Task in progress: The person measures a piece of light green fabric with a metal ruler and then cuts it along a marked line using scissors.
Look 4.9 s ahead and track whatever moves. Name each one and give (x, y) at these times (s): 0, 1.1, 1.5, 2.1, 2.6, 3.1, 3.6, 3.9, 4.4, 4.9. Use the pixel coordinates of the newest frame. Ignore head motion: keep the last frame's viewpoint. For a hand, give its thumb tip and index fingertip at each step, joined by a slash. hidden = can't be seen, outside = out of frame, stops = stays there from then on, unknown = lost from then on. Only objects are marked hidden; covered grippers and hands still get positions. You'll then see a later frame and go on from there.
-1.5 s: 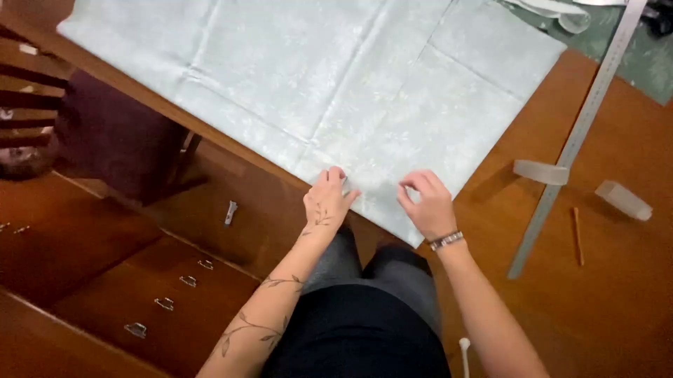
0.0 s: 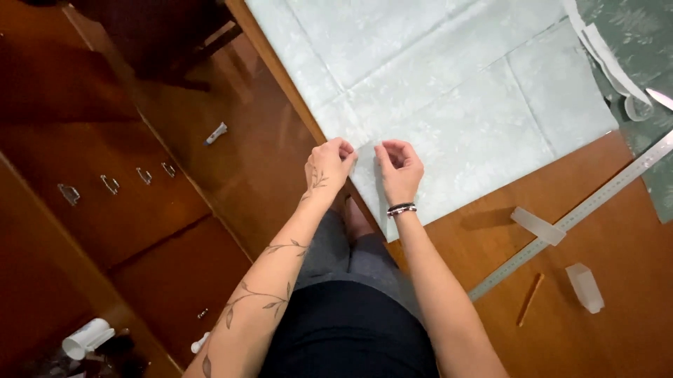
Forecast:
light green fabric: (431, 89) (424, 59) (419, 54) (418, 56) (419, 59) (418, 57) (419, 55) (424, 58) (415, 55) (415, 55)
left hand: (355, 156)/(352, 154) (369, 152)/(360, 150) (372, 154)/(364, 149) (365, 161)/(366, 150) (365, 161)/(366, 148) (363, 160)/(361, 145) (368, 155)/(355, 152) (370, 155)/(356, 153) (382, 151)/(369, 144) (426, 135)/(408, 124)
right hand: (377, 145)/(384, 141) (381, 145)/(386, 145) (377, 147)/(382, 148) (380, 144)/(384, 146) (377, 147)/(383, 148) (397, 145)/(394, 140) (384, 168)/(384, 146) (442, 119)/(464, 89) (441, 178)/(442, 168) (527, 274)/(539, 276)

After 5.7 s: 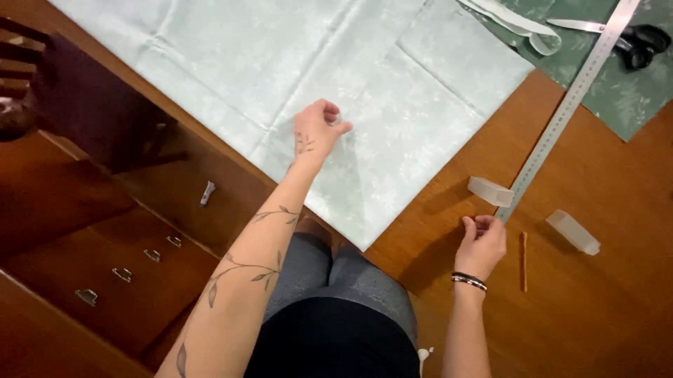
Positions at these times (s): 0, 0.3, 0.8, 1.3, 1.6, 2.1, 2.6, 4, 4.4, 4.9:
light green fabric: (300, 84) (300, 84) (300, 84) (300, 84) (280, 90) (286, 73) (290, 75) (297, 78) (277, 55) (277, 55)
left hand: (349, 127)/(337, 116) (347, 128)/(337, 119) (347, 129)/(344, 123) (345, 130)/(341, 126) (344, 129)/(340, 128) (353, 114)/(349, 121) (357, 108)/(354, 111) (348, 115)/(347, 100) (356, 135)/(365, 124) (419, 179)/(427, 150)
right hand: (468, 217)/(479, 221) (468, 217)/(474, 223) (481, 194)/(506, 187) (444, 220)/(444, 216) (364, 142)/(370, 137) (367, 108)/(373, 109) (361, 106)/(366, 106) (363, 107)/(362, 105) (410, 183)/(405, 175) (503, 225)/(514, 218)

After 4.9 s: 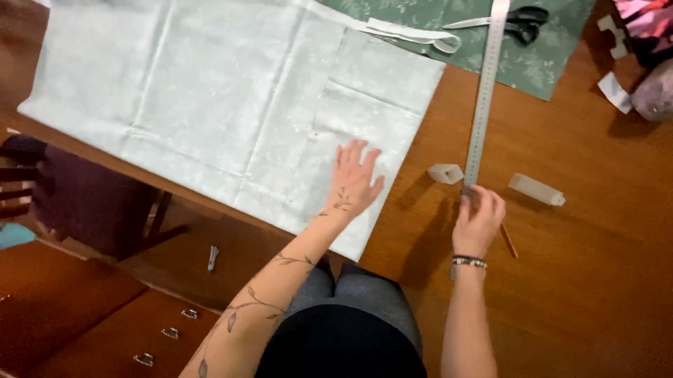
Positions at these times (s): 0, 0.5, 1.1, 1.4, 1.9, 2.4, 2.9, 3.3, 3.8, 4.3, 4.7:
light green fabric: (237, 110) (237, 110) (237, 110) (237, 110) (237, 110) (243, 106) (240, 103) (239, 100) (237, 97) (236, 92) (237, 90)
left hand: (381, 179)/(379, 152) (372, 188)/(372, 176) (347, 140)/(341, 98) (344, 138)/(340, 99) (333, 67)/(328, 58) (341, 59)/(330, 62) (338, 60)/(332, 66) (340, 57)/(338, 63) stops
right hand: (466, 198)/(473, 189) (461, 193)/(466, 195) (360, 125)/(356, 124) (364, 53)/(363, 51) (361, 55)/(359, 51) (364, 38)/(361, 36) (352, 49)/(349, 53) (355, 51)/(351, 53) (358, 53)/(346, 57) (350, 48)/(344, 44) (346, 46)/(349, 50)

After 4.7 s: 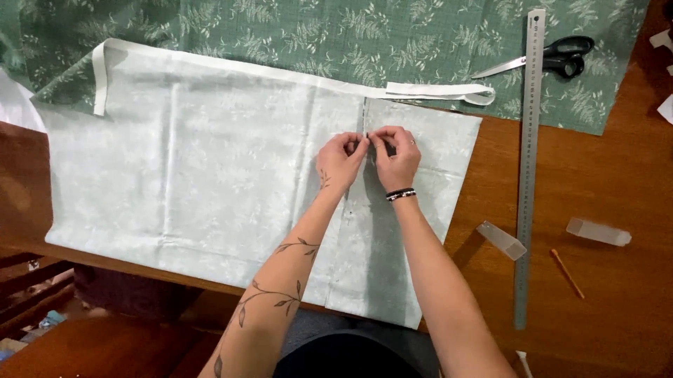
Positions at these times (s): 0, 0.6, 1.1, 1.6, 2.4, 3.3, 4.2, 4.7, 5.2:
light green fabric: (258, 182) (258, 181) (258, 180) (257, 179) (255, 181) (258, 198) stops
left hand: (366, 142)/(363, 145) (370, 140)/(365, 142) (362, 150)/(358, 134) (361, 148)/(352, 137) (359, 147)/(364, 144) (345, 239)/(342, 220) (341, 304)/(338, 303) (341, 299)/(337, 297) (341, 298)/(331, 292)
right hand: (371, 132)/(376, 136) (370, 129)/(374, 134) (368, 128)/(372, 129) (369, 129)/(372, 127) (386, 124)/(383, 112) (512, 300)/(510, 293) (569, 148)/(567, 131) (569, 68)/(574, 53) (566, 78)/(581, 66)

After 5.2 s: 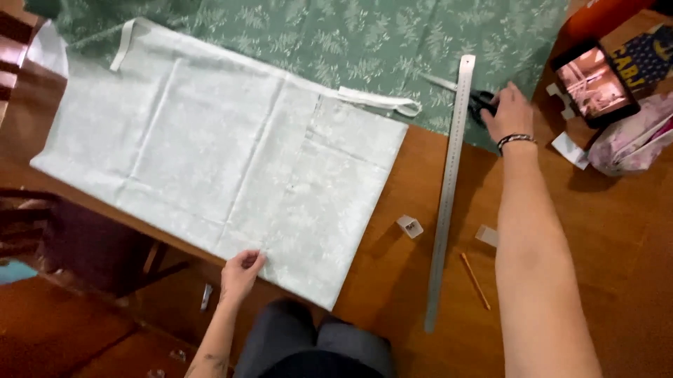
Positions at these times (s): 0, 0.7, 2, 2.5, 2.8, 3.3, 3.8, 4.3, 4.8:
black-handled scissors: (473, 98) (512, 102) (488, 145) (488, 145) (487, 148) (511, 225) (317, 280) (249, 323) (232, 321)
left hand: (265, 258)/(260, 256) (259, 269)/(258, 265) (262, 262)/(262, 262) (262, 263)/(258, 257) (257, 264)/(257, 259) (255, 273)/(254, 268) (252, 278)/(253, 270) (243, 278)/(244, 277) (241, 279)/(243, 280)
right hand: (484, 110)/(495, 102) (517, 131)/(525, 123) (549, 108)/(585, 85) (500, 154)/(516, 150) (494, 175)/(503, 164) (495, 243)/(510, 247) (308, 299)/(313, 290) (225, 343)/(241, 344) (212, 334)/(218, 347)

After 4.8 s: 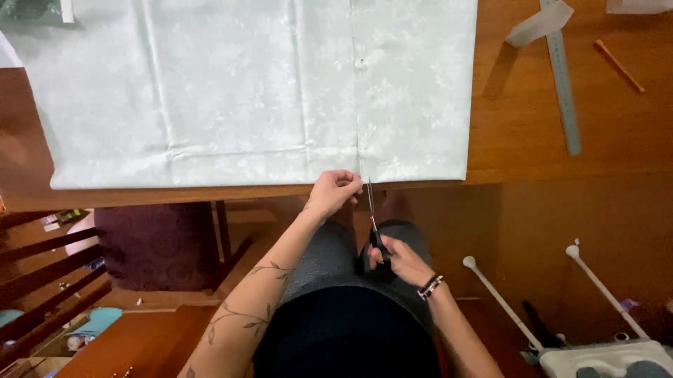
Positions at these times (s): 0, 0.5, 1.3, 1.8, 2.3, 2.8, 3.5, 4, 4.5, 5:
black-handled scissors: (374, 228) (364, 218) (361, 210) (363, 212) (365, 209) (363, 207) (365, 211) (364, 211) stops
right hand: (363, 247)/(372, 259) (352, 235)/(358, 248) (348, 230)/(356, 240) (349, 228)/(354, 239) (357, 229)/(353, 238) (348, 225)/(356, 238) (353, 230)/(365, 245) (352, 232)/(363, 245) (351, 225)/(360, 238) (348, 226)/(359, 239)

